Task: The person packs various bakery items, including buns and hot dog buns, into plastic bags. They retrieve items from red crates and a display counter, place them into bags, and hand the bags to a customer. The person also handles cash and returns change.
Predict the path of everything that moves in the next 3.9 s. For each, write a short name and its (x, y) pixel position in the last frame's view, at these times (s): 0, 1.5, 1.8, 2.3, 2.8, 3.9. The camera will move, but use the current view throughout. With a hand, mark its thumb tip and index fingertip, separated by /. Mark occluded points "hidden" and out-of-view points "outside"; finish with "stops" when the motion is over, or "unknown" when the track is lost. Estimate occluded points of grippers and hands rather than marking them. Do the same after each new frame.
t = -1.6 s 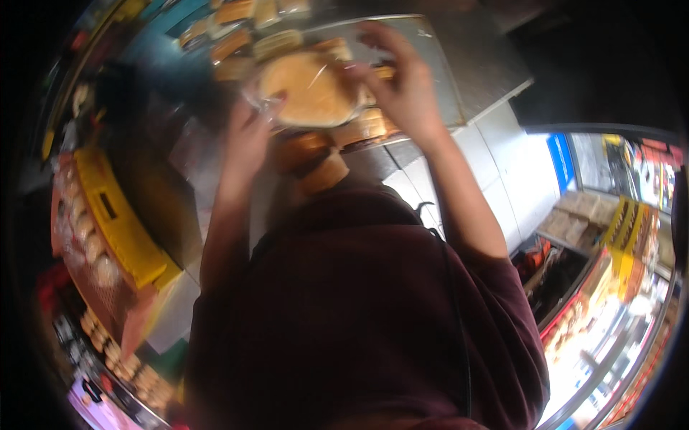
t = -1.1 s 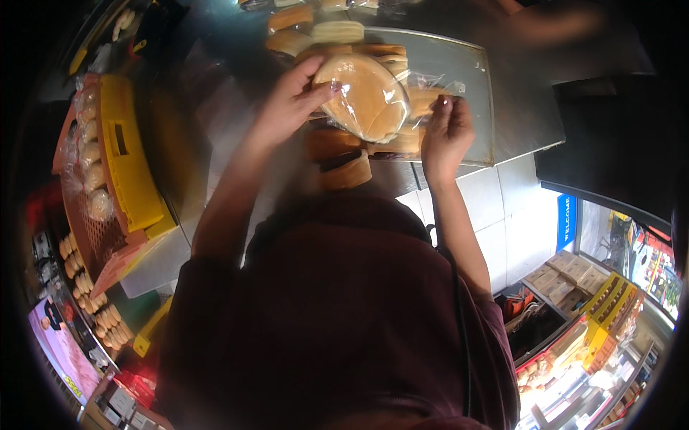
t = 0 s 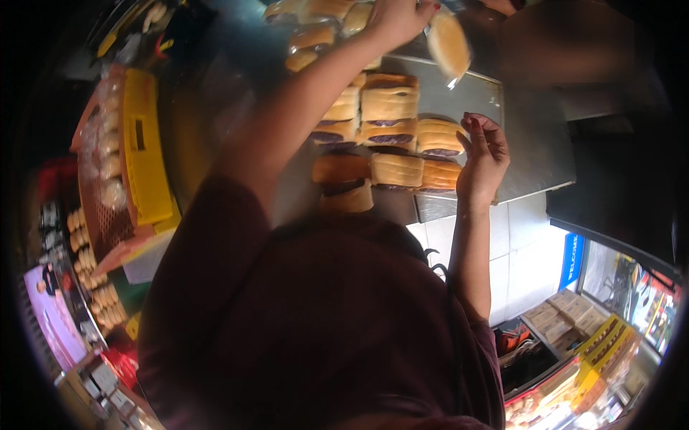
bun in clear plastic bag: (449, 45) (415, 24) stops
bun with purple filling: (347, 197) (347, 197) (347, 197) (347, 197) (347, 197) (362, 160)
clear plastic bag: hidden (282, 115) (302, 162) (355, 154) (338, 223) (352, 163)
left hand: (427, 8)/(428, 3) (275, 132)/(275, 130) (289, 133)/(293, 104) (345, 122)/(350, 116) (360, 147)/(358, 167) (344, 145)/(345, 139)
right hand: (475, 123)/(472, 118) (302, 153)/(299, 142) (312, 158)/(303, 153) (379, 127)/(375, 133) (394, 176)/(388, 186) (387, 149)/(390, 149)

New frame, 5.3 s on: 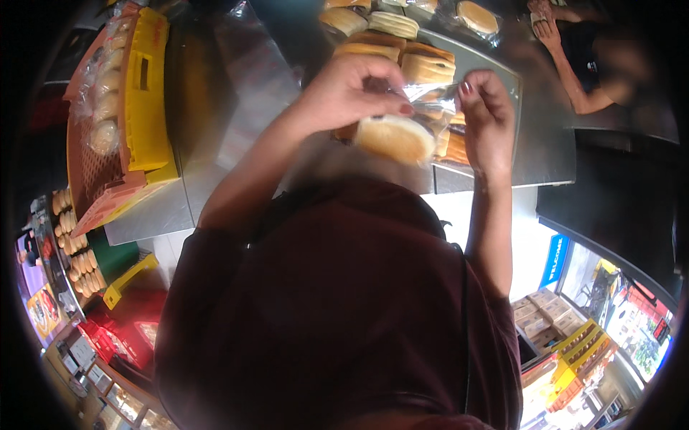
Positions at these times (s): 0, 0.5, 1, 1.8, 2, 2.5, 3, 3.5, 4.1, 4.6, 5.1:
bun with purple filling: (394, 140) (510, 75) hidden hidden hidden hidden hidden hidden hidden hidden (483, 37)
clear plastic bag: (404, 129) (517, 68) hidden hidden hidden hidden hidden hidden hidden hidden (481, 36)
bun with purple filling: (424, 138) (424, 138) (424, 138) (424, 138) (424, 138) (424, 138) (424, 138) (442, 128) (410, 135) (417, 150) (407, 124)
clear plastic bag: hidden (275, 91) (283, 91) (353, 89) (388, 94) (389, 163) (412, 167) (434, 136) (404, 144) (418, 146) (423, 125)
left hand: (404, 115)/(403, 107) (259, 86)/(254, 81) (275, 96)/(274, 94) (351, 73)/(360, 51) (363, 76)/(366, 72) (404, 115)/(402, 133) (433, 130)/(442, 131) (447, 104)/(441, 102) (403, 115)/(406, 113) (415, 138)/(440, 119) (458, 117)/(454, 118)
right hand: (459, 88)/(459, 92) (534, 34)/(530, 28) (397, 34)/(390, 28) (368, 94)/(349, 86) (408, 79)/(400, 82) (438, 145)/(436, 151) (418, 168)/(414, 163) (457, 145)/(454, 148) (433, 141)/(432, 142) (456, 119)/(457, 120) (475, 115)/(479, 112)

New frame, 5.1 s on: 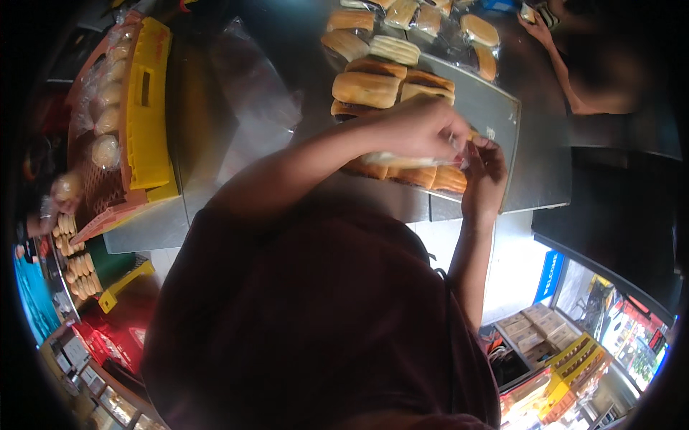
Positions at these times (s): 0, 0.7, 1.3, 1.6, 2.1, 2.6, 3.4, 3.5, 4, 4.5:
bun with purple filling: (450, 178) (450, 178) (450, 178) (450, 178) (450, 178) (450, 178) (450, 178) (453, 178) (467, 176) (435, 181)
clear plastic bag: hidden (282, 115) (285, 111) (338, 129) (387, 166) (430, 190) (436, 201) (444, 193) (455, 180) (428, 187)
left hand: (455, 152)/(450, 152) (275, 117)/(270, 108) (268, 107)/(269, 104) (326, 117)/(330, 111) (389, 140)/(392, 129) (439, 154)/(434, 167) (462, 182)/(463, 177) (462, 179)/(464, 171) (462, 156)/(466, 153) (416, 155)/(420, 155)
right hand: (471, 146)/(476, 143) (448, 129)/(447, 127) (416, 134)/(417, 129) (358, 159)/(367, 128) (402, 149)/(398, 139) (462, 150)/(458, 153) (446, 198)/(442, 194) (453, 196)/(450, 192) (470, 188)/(471, 186) (446, 179)/(444, 176)

